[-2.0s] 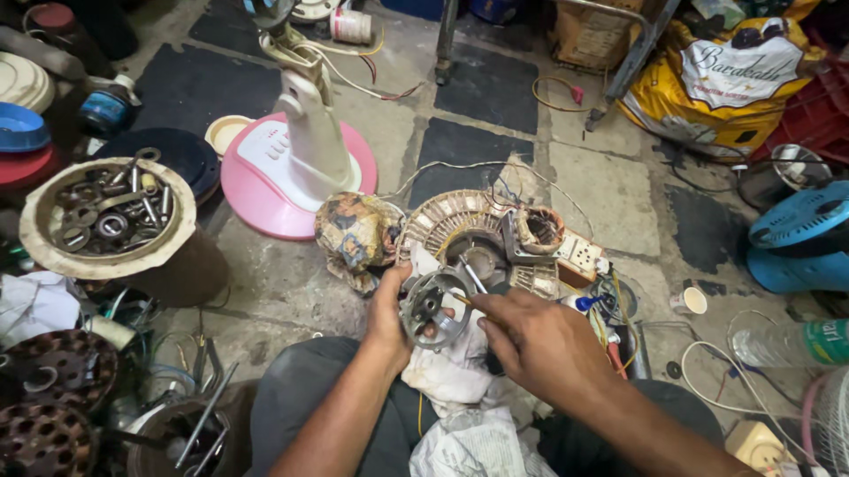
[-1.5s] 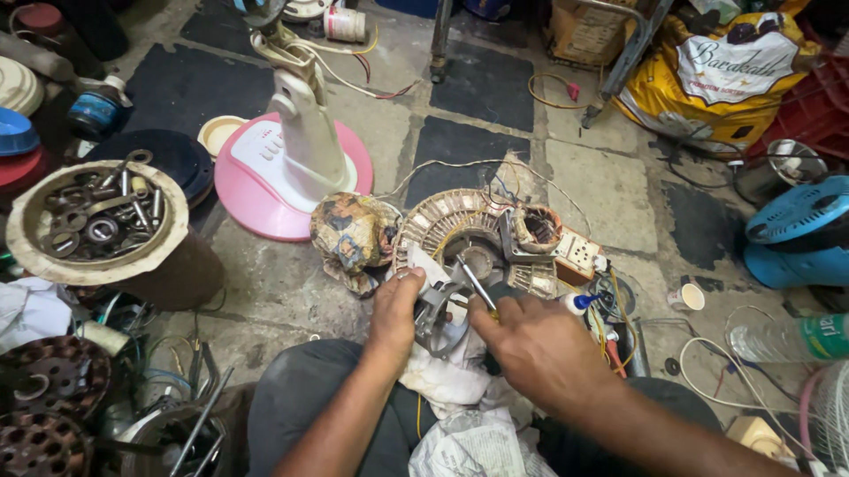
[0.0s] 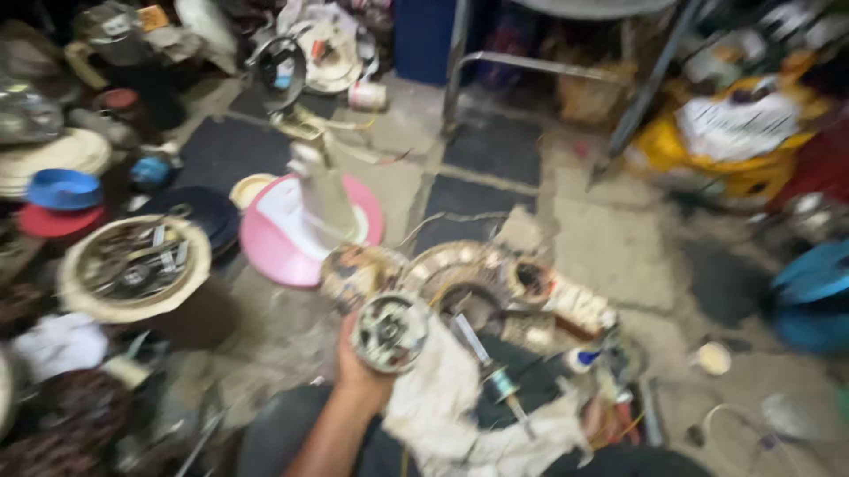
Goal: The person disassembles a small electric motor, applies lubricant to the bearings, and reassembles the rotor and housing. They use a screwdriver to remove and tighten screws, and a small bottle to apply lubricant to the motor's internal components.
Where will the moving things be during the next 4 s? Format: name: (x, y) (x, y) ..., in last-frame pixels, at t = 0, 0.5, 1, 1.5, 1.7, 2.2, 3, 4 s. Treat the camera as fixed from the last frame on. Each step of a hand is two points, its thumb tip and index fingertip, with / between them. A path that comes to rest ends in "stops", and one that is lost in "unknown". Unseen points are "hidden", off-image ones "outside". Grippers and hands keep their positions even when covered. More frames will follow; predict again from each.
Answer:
round metal motor end cover: (390, 333) (406, 315) (401, 321) (426, 332) (431, 334) (432, 340) (430, 327) (395, 338)
green motor rotor with steel shaft: (500, 383) (500, 383) (498, 369) (487, 331) (472, 332) (462, 341) (460, 339) (414, 350)
yellow-handled screwdriver: hidden (466, 382) (449, 403) stops
black and white plastic gearbox: hidden hidden hidden hidden (396, 338) (405, 330) (395, 315) hidden
left hand: (352, 304)/(384, 292) (369, 295)/(397, 294) (360, 301)/(390, 294) (381, 298)/(414, 305) (383, 301)/(415, 308) (396, 307)/(415, 310) (405, 304)/(410, 301) (368, 296)/(400, 308)
right hand: (633, 362)/(622, 363) (461, 394)/(465, 368) (482, 378)/(506, 347) (480, 354)/(499, 309) (461, 351)/(480, 309) (459, 359)/(474, 327) (466, 334)/(466, 348) (404, 375)/(430, 338)

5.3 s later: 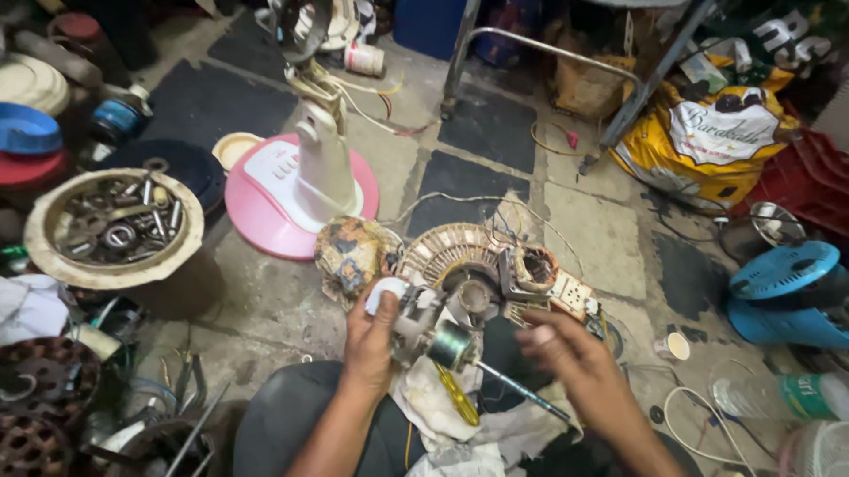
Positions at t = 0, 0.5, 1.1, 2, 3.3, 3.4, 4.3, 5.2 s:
round metal motor end cover: (418, 326) (432, 352) (435, 358) (429, 350) (402, 303) (395, 299) (430, 307) (446, 310)
green motor rotor with steel shaft: (451, 347) (457, 379) (461, 380) (463, 376) (510, 352) (503, 350) (506, 364) (506, 364)
yellow-handled screwdriver: (455, 394) (455, 394) (455, 394) (455, 394) (455, 394) (455, 394) (454, 387) (531, 332)
black and white plastic gearbox: (387, 299) (407, 314) (410, 318) (408, 315) hidden hidden (408, 292) (442, 326)
left hand: (388, 299)/(405, 284) (405, 321)/(426, 305) (411, 324)/(430, 311) (411, 314)/(425, 299) (353, 280)/(410, 287) (347, 280)/(406, 286) (454, 334)/(395, 270) (454, 355)/(425, 287)
right hand: (537, 336)/(521, 316) (446, 409)/(454, 388) (442, 421)/(432, 410) (426, 403)/(442, 364) (490, 364)/(508, 327) (487, 367)/(504, 325) (459, 414)/(462, 383) (531, 340)/(542, 323)

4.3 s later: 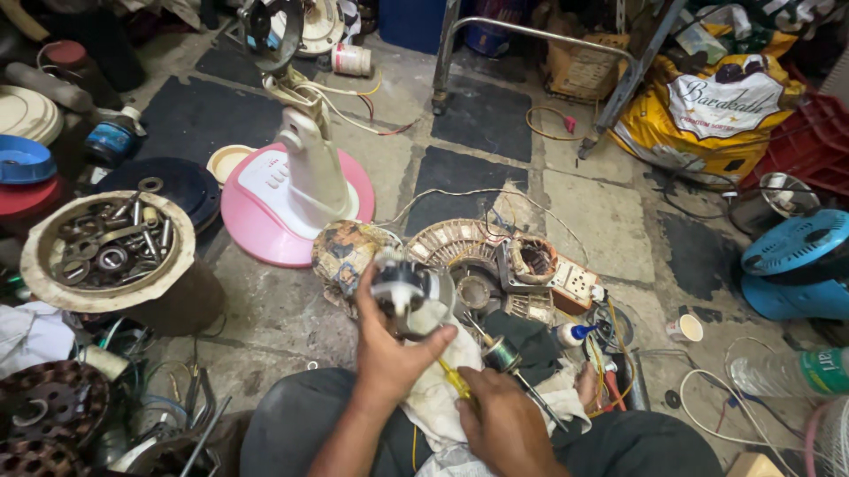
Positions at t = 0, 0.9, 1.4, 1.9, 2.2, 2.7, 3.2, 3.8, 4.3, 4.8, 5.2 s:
round metal motor end cover: (422, 302) (439, 305) (438, 302) (441, 308) (443, 318) (442, 317) (441, 316) (433, 316) (438, 317) (432, 309) (432, 306)
yellow-handled screwdriver: (455, 380) (522, 321) (511, 320) (485, 325) (491, 326) (488, 323) (489, 322) (473, 301) (466, 290) (458, 278) (452, 268)
black and white plastic gearbox: (398, 289) (436, 320) (435, 319) (440, 317) (439, 321) (438, 322) (437, 321) (428, 311) (436, 313) (428, 307) (427, 308)
left hand: (447, 328)/(384, 267) (451, 348)/(415, 282) (451, 349)/(415, 281) (440, 354)/(420, 290) (438, 357)/(422, 293) (435, 359)/(423, 294) (434, 358)/(422, 292) (431, 349)/(411, 272) (449, 332)/(433, 278) (447, 325)/(412, 273) (448, 323)/(412, 274)
right hand: (462, 406)/(463, 375) (524, 329)/(533, 311) (510, 327)/(522, 309) (492, 349)/(484, 329) (496, 340)/(496, 328) (495, 323)/(492, 309) (497, 319)/(498, 307) (467, 316)/(478, 293) (459, 304)/(461, 284) (454, 304)/(471, 286) (449, 269)/(456, 260)

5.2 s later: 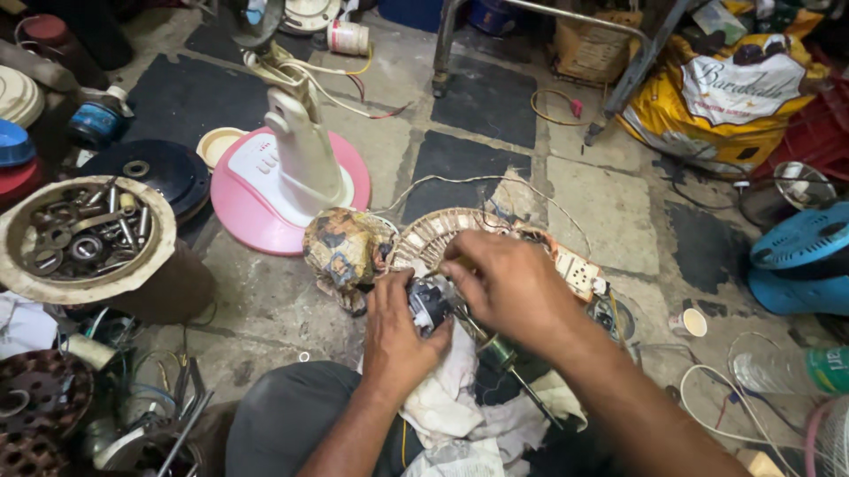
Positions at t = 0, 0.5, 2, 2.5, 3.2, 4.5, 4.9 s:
yellow-handled screwdriver: (451, 268) hidden (429, 261) (427, 261) (423, 270) hidden hidden
right hand: (448, 269)/(456, 259) (432, 268)/(446, 259) (426, 264)/(430, 241) (429, 270)/(409, 242) (431, 283)/(430, 266) (408, 284)/(417, 265) (409, 281)/(426, 267)

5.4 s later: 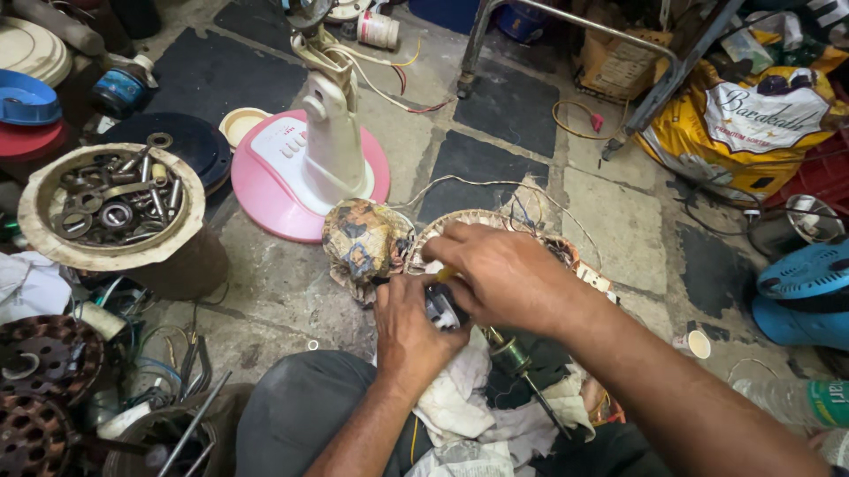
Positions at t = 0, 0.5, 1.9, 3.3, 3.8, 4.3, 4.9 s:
yellow-handled screwdriver: (444, 274) (447, 273) (451, 276) (468, 276) (466, 269) (582, 276) (631, 358)
black and white plastic gearbox: (442, 309) (444, 309) (445, 311) (451, 308) (449, 308) (373, 280) (257, 272)
left hand: (465, 326)/(436, 280) (466, 327)/(435, 280) (461, 329)/(432, 279) (467, 331)/(441, 280) (469, 329)/(439, 278) (398, 302)/(354, 256) (280, 289)/(235, 282)
right hand: (451, 284)/(433, 255) (450, 290)/(434, 263) (451, 293)/(455, 261) (470, 279)/(479, 268) (465, 283)/(477, 259) (592, 277)/(592, 261) (650, 369)/(642, 355)

